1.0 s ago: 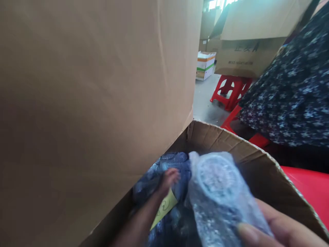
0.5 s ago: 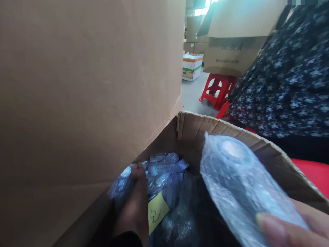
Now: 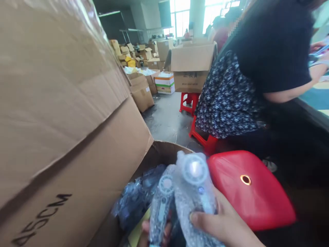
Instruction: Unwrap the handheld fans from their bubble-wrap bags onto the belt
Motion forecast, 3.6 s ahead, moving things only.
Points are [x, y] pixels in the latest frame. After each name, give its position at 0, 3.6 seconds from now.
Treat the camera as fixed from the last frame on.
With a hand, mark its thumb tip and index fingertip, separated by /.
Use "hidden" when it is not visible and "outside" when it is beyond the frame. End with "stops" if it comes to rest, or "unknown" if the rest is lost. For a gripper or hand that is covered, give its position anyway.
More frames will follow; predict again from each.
bubble-wrapped handheld fan: [195, 199] outside

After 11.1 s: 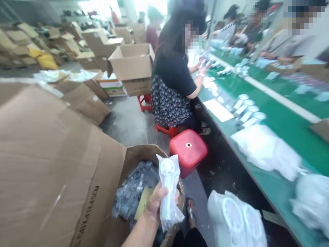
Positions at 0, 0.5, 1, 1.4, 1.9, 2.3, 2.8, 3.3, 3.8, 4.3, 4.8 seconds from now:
bubble-wrapped handheld fan: [169, 192] hidden outside outside outside outside outside outside outside outside outside

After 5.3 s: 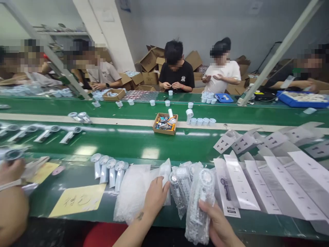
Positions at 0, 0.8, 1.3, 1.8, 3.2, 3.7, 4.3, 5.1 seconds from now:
bubble-wrapped handheld fan: [200, 204] [190, 148] [198, 130] hidden [213, 136] stops
bubble-wrapped handheld fan: hidden [206, 182] [206, 182] [206, 182] [202, 193] [205, 192] [212, 176] [211, 181]
white fan box: [226, 187] [233, 166] [199, 144] [203, 140] [211, 139] stops
white fan box: [241, 182] [241, 182] [241, 182] [241, 182] [232, 197] [238, 224] [244, 215] [239, 202]
left hand: [172, 185]/[168, 183] [180, 150]/[177, 146] [193, 133]/[191, 133] unknown
right hand: [200, 199]/[195, 190] [227, 158]/[223, 139] [200, 148]/[200, 138] [206, 148]/[205, 137] [215, 173]/[213, 160] [217, 174]/[219, 171] [226, 203]/[223, 187] [229, 212]/[229, 190]

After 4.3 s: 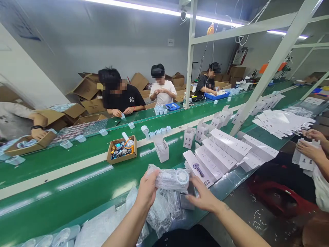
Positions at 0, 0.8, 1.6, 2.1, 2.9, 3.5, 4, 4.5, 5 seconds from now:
bubble-wrapped handheld fan: [169, 179] [176, 183] hidden hidden hidden hidden hidden hidden hidden
bubble-wrapped handheld fan: hidden hidden [175, 198] [175, 199] [174, 177] [178, 181] hidden hidden hidden
bubble-wrapped handheld fan: hidden hidden hidden hidden hidden hidden [162, 193] [161, 197] [162, 166]
white fan box: [188, 196] [191, 186] [148, 146] [156, 146] stops
white fan box: [198, 169] [198, 169] [196, 177] [190, 168] [182, 175] [178, 178] [129, 159] stops
white fan box: hidden hidden hidden hidden [227, 144] [227, 143] [221, 138] [177, 172] [178, 177]
left hand: [160, 170]/[158, 169] [193, 211]/[192, 188] [152, 161]/[154, 157] [180, 201]/[181, 199] [174, 179]/[171, 172] [181, 190]/[182, 188] [133, 162]/[130, 163] [162, 214]/[169, 208] [163, 166]/[155, 163]
right hand: [189, 194]/[184, 182] [194, 200]/[190, 182] [186, 169]/[183, 161] [189, 167]/[188, 165] [180, 189]/[182, 178] [207, 143]/[210, 134] [217, 139]/[220, 125] [180, 182]/[182, 172] [179, 186]/[176, 172]

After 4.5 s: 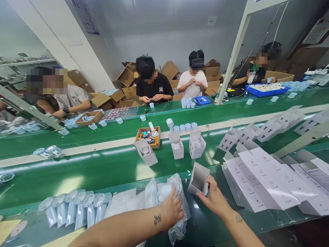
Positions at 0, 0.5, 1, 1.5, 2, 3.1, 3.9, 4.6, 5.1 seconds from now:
bubble-wrapped handheld fan: [178, 200] [186, 178] [201, 185] hidden hidden hidden hidden hidden hidden
bubble-wrapped handheld fan: hidden hidden hidden hidden [180, 204] [177, 188] [202, 189] hidden hidden
white fan box: [199, 180] [200, 187] [199, 180] [195, 182] [137, 173] [127, 159] stops
white fan box: hidden hidden hidden [266, 179] [246, 178] [199, 185] [197, 187] [94, 166] [94, 162]
white fan box: hidden hidden hidden hidden hidden hidden [248, 182] [201, 179] [185, 185]
left hand: [176, 218]/[184, 214] [187, 177]/[178, 168] [204, 190]/[197, 191] [198, 203]/[196, 193] [132, 179]/[134, 178] [178, 193]/[179, 188] [196, 205]/[200, 193] [92, 172]/[96, 169] unknown
right hand: [201, 192]/[205, 182] [199, 198]/[199, 180] [199, 197]/[200, 181] [213, 192]/[208, 174] [236, 160]/[236, 151] [203, 197]/[205, 180] [215, 192]/[209, 176] [203, 181]/[203, 166] [188, 195]/[191, 181]

